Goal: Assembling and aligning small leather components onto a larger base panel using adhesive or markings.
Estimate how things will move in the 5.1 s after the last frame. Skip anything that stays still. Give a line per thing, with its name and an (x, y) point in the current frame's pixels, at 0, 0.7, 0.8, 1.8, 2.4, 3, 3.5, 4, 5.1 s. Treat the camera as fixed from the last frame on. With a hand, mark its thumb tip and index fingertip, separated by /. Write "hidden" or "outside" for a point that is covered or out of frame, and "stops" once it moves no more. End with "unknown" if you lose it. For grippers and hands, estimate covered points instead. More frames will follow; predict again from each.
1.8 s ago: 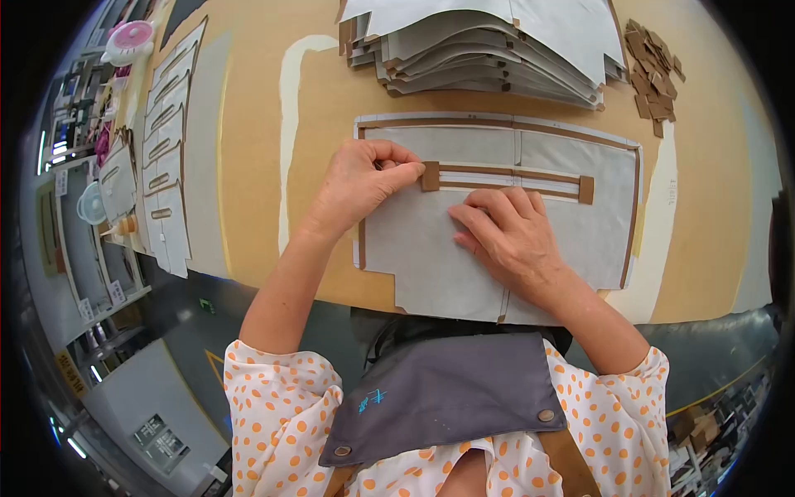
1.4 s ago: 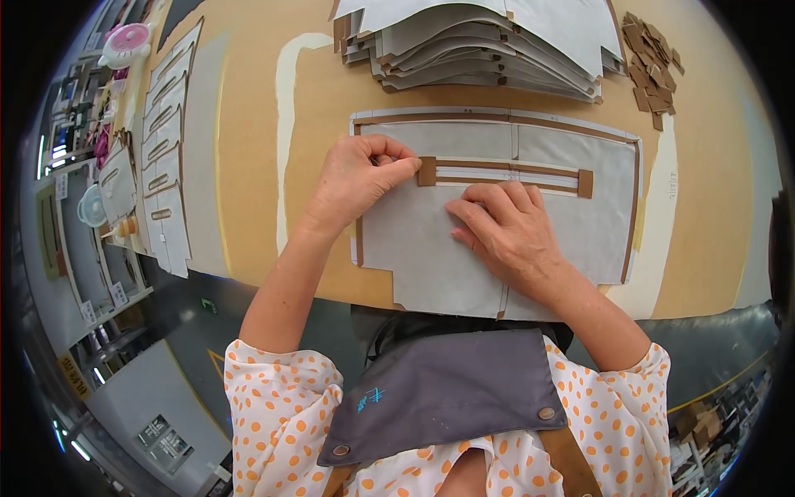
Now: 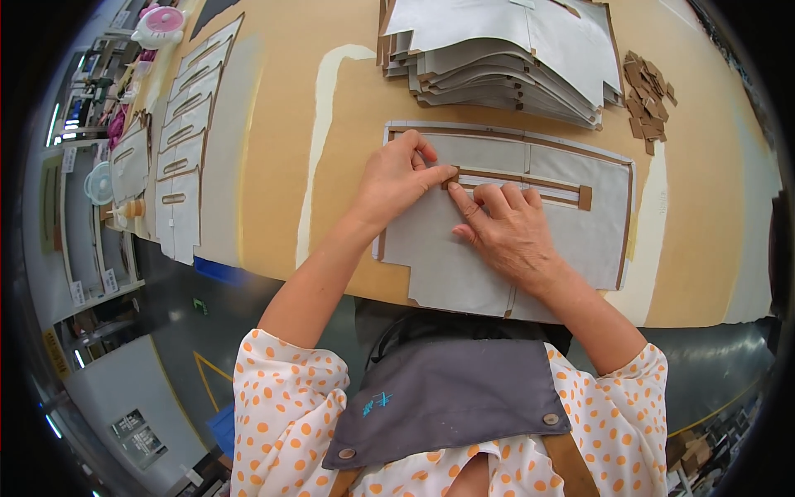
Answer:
grey and brown slotted panel: (509, 217) (509, 217) (509, 217) (509, 217) (509, 217) (509, 217) (512, 221) (522, 236) (580, 277)
left hand: (450, 170)/(426, 164) (456, 209)/(452, 176) (456, 210)/(452, 177) (453, 221)/(451, 184) (450, 221)/(454, 186) (453, 220)/(446, 191) (407, 205)/(396, 186) (386, 189)/(372, 164) (459, 305)/(496, 295)
right hand: (461, 232)/(457, 188) (571, 236)/(584, 197) (571, 236)/(583, 197) (495, 203)/(457, 172) (528, 184)/(515, 140) (448, 225)/(448, 137) (621, 181)/(633, 165) (613, 224)/(620, 208) (636, 323)/(628, 306)

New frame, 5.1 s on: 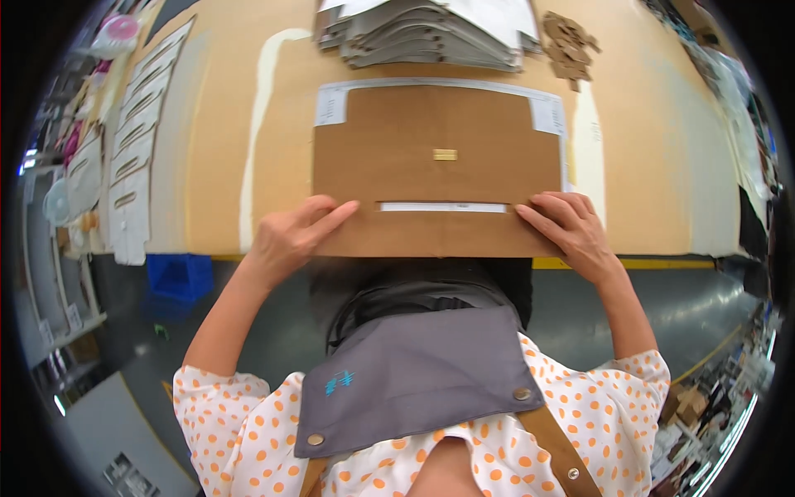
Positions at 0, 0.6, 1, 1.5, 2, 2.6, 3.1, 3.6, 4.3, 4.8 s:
grey and brown slotted panel: (441, 170) (449, 173) (458, 177) (460, 180) (455, 180) outside outside stops
grey and brown slotted panel: (129, 216) (129, 216) (129, 216) (129, 216) (129, 216) (129, 216) (129, 216) (129, 216) (158, 221) (159, 224)
row of overlapping grey slotted panels: (143, 108) (143, 108) (143, 108) (143, 108) (143, 108) (143, 108) (143, 108) (143, 108) (164, 114) (165, 114)
left hand: (324, 224)/(354, 204) (333, 229)/(380, 206) (343, 229)/(359, 220) (337, 227)/(358, 217) (328, 230)/(352, 216) outside (330, 17)/(324, 23) (242, 115)/(240, 115) (191, 187)/(184, 186) (189, 199)/(188, 198)
right hand: (548, 231)/(526, 206) (558, 233)/(527, 211) (570, 227)/(555, 205) (566, 232)/(546, 212) (567, 232)/(546, 213) outside (710, 65)/outside (627, 395)/(480, 437) (204, 31)/(226, 23) (192, 44)/(197, 35)

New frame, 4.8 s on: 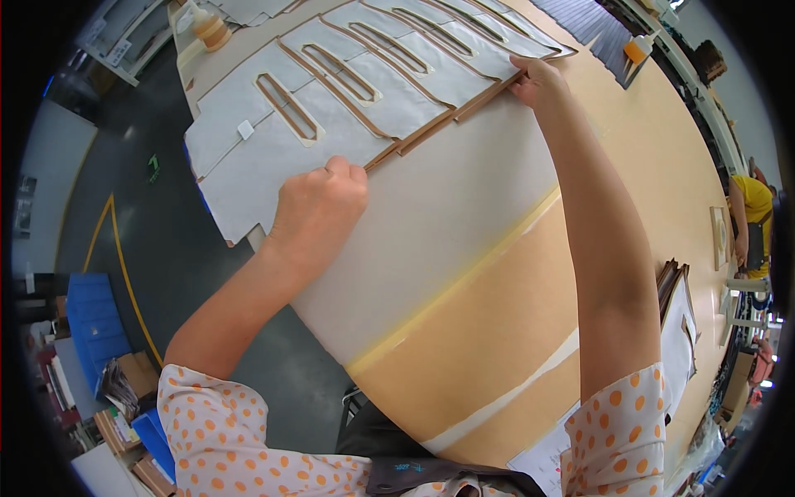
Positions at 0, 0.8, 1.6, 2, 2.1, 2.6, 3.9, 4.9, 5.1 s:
grey and brown slotted panel: (263, 134) (250, 95) (250, 97) (468, 262) (536, 348) (572, 398) (567, 400) stops
row of overlapping grey slotted panels: (395, 56) (411, 72) (449, 80) stops
left hand: (332, 188)/(336, 191) (360, 209)/(353, 206) (297, 264)/(302, 239) (360, 492)/(374, 481) (429, 437)/(447, 421) (503, 298)/(522, 293) (486, 312)/(529, 316) stops
right hand: (509, 56)/(518, 54) (534, 98)/(540, 92) (395, 167)/(423, 157) (657, 292)/(647, 283) (656, 364)/(650, 353) (613, 423)/(626, 410) (602, 436)/(624, 424) stops

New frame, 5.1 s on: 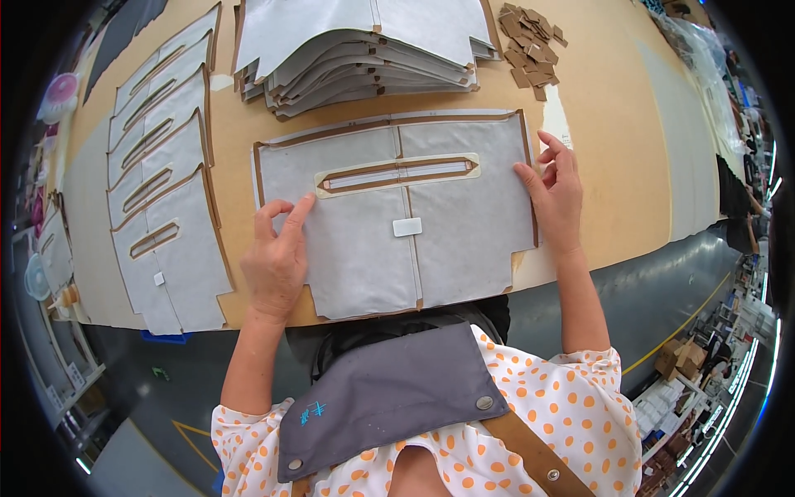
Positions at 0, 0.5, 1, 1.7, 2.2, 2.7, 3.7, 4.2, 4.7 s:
small brown leather tab: hidden hidden hidden hidden (347, 245) (409, 275) (452, 235) (495, 173) (475, 169)
left hand: (291, 228)/(309, 197) (287, 228)/(304, 198) (295, 230)/(313, 199) (294, 223)/(312, 193) (319, 209)/(357, 194) (407, 289)/(421, 218) (454, 244)/(451, 238) (454, 225)/(466, 202) (445, 227)/(466, 203)
right hand: (520, 167)/(537, 138) (498, 190)/(481, 170) (507, 189)/(489, 168) (510, 179)/(497, 167) (489, 208)/(485, 189) (429, 268)/(427, 252) (470, 241)/(470, 230) (509, 163)/(509, 169) (484, 152)/(490, 164)

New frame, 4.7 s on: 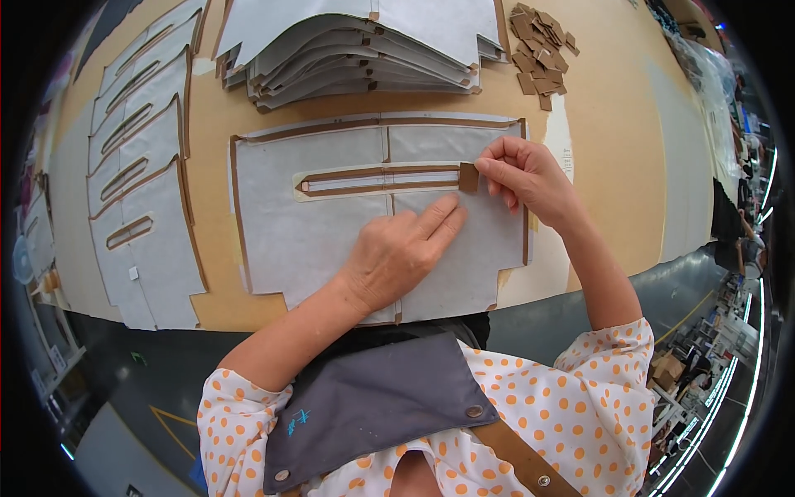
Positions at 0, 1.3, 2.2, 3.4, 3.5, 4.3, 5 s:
left hand: (431, 236)/(455, 213) (436, 236)/(457, 214) (437, 236)/(458, 213) (463, 166)/(458, 138) (464, 164)/(457, 137) (332, 176)/(413, 185) (359, 268)/(369, 240)

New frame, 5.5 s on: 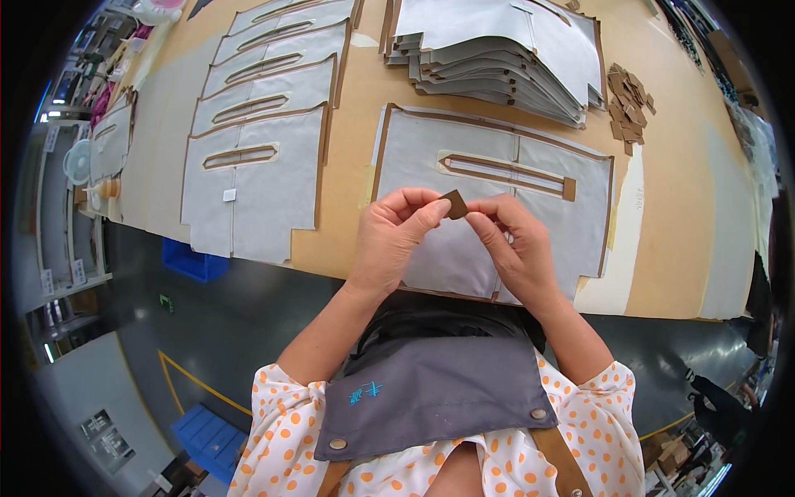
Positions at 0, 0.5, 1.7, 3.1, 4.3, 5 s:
small brown leather tab: (453, 205) (439, 197) (436, 170) (434, 168) (433, 164) (439, 163)
left hand: (441, 206)/(440, 200) (429, 197)/(426, 191) (428, 161)/(424, 163) (427, 159)/(422, 160) (425, 155)/(419, 156) (429, 163)/(430, 145)
right hand: (469, 225)/(471, 204) (481, 193)/(474, 164) (481, 237)/(470, 207) (481, 236)/(471, 207) (447, 235)/(450, 182) (441, 223)/(449, 175)

